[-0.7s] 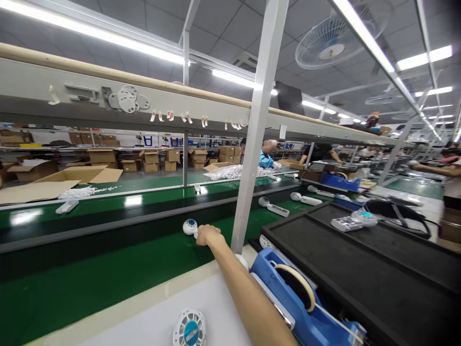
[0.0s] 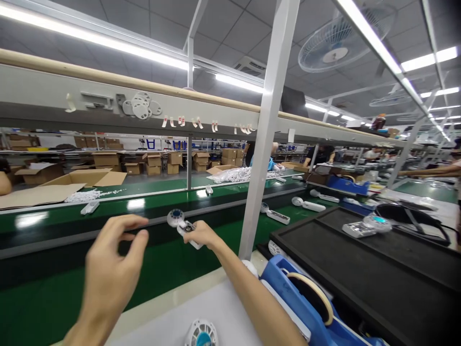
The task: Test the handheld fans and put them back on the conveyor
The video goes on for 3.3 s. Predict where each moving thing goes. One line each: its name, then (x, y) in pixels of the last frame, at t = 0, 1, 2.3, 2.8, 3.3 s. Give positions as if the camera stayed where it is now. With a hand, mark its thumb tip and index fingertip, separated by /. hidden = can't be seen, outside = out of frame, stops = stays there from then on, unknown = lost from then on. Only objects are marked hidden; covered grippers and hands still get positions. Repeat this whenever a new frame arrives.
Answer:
white handheld fan with teal center: (186, 230) (76, 229) outside (7, 216) (76, 216)
white handheld fan with teal center: (275, 214) (275, 214) (240, 219) (188, 211) (171, 207)
left hand: (154, 233)/(140, 222) (87, 220)/(93, 207) (52, 225)/(54, 186) (67, 226)/(69, 188) (112, 233)/(111, 199)
right hand: (184, 241)/(188, 235) (192, 231)/(190, 226) (235, 222)/(241, 218) (185, 203)/(186, 207) (173, 216)/(169, 200)

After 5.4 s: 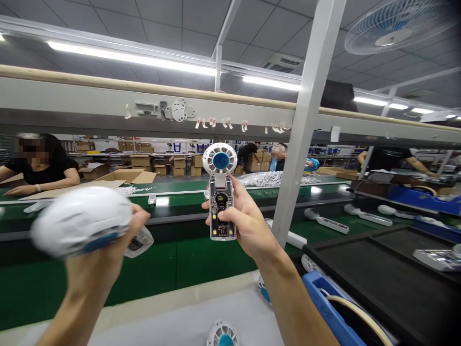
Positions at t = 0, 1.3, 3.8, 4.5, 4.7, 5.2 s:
white handheld fan with teal center: (221, 191) (250, 189) (151, 248) (11, 290) stops
white handheld fan with teal center: (290, 236) hidden (204, 248) (176, 237) (158, 226) (142, 212)
white handheld fan with teal center: (326, 221) (326, 221) (326, 221) (326, 221) (326, 221) (240, 236)
right hand: (219, 213)/(221, 172) (234, 210)/(231, 171) (192, 242)/(196, 236) (183, 236)/(180, 242) (207, 220)/(205, 214) (235, 235)/(238, 234)

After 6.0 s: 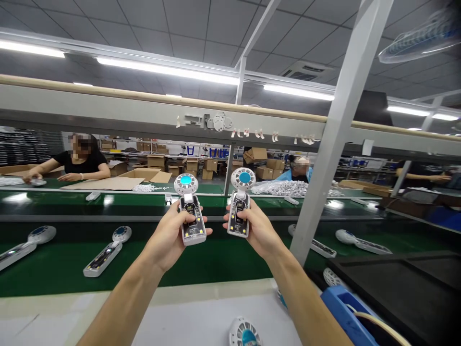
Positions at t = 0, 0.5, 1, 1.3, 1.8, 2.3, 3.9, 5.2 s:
white handheld fan with teal center: (190, 209) (203, 208) (202, 208) (203, 208) (203, 207) (200, 207) (159, 209) (159, 252)
white handheld fan with teal center: (240, 202) (250, 208) (240, 211) (242, 210) (241, 208) (243, 207) hidden (193, 262)
white handheld fan with teal center: (314, 243) (314, 243) (314, 243) (314, 243) (314, 243) (314, 243) (314, 243) (203, 224)
left hand: (196, 216)/(194, 202) (211, 224)/(205, 200) (212, 224)/(204, 199) (213, 226)/(203, 196) (215, 228)/(202, 195) (214, 224)/(201, 197) (178, 202)/(171, 202) (205, 223)/(203, 225)
right hand: (236, 214)/(237, 200) (236, 220)/(238, 190) (231, 223)/(234, 192) (234, 223)/(236, 188) (237, 226)/(240, 187) (239, 222)/(240, 187) unknown

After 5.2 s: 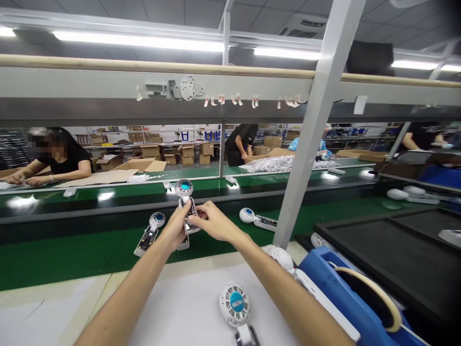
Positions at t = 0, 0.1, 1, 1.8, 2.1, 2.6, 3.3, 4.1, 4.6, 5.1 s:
white handheld fan with teal center: (187, 205) (181, 208) (164, 198) (177, 190) (176, 189) (174, 188) (172, 189) (161, 204) (114, 199) (148, 211)
white handheld fan with teal center: (258, 219) (258, 219) (233, 222) (217, 183) (217, 182) (215, 182) (217, 183) (246, 189) (240, 193) (237, 195)
left hand: (193, 204)/(193, 206) (190, 203)/(187, 202) (173, 199)/(174, 194) (189, 207)/(186, 179) (189, 208)/(185, 177) (187, 206)/(183, 177) (187, 206)/(185, 181) (180, 189)/(175, 189) (133, 180)/(122, 183) unknown
right hand: (192, 215)/(195, 212) (200, 208)/(203, 201) (227, 223)/(232, 220) (216, 198)/(218, 166) (215, 198)/(219, 164) (214, 199)/(218, 165) (216, 201)/(218, 164) (229, 186)/(229, 179) unknown

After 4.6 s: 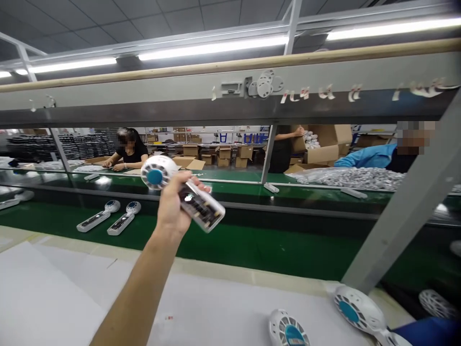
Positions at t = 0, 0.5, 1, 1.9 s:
white handheld fan with teal center: (183, 192) (200, 207) (212, 217) (204, 226)
white handheld fan with teal center: (322, 210) (306, 210) (270, 234) (239, 238)

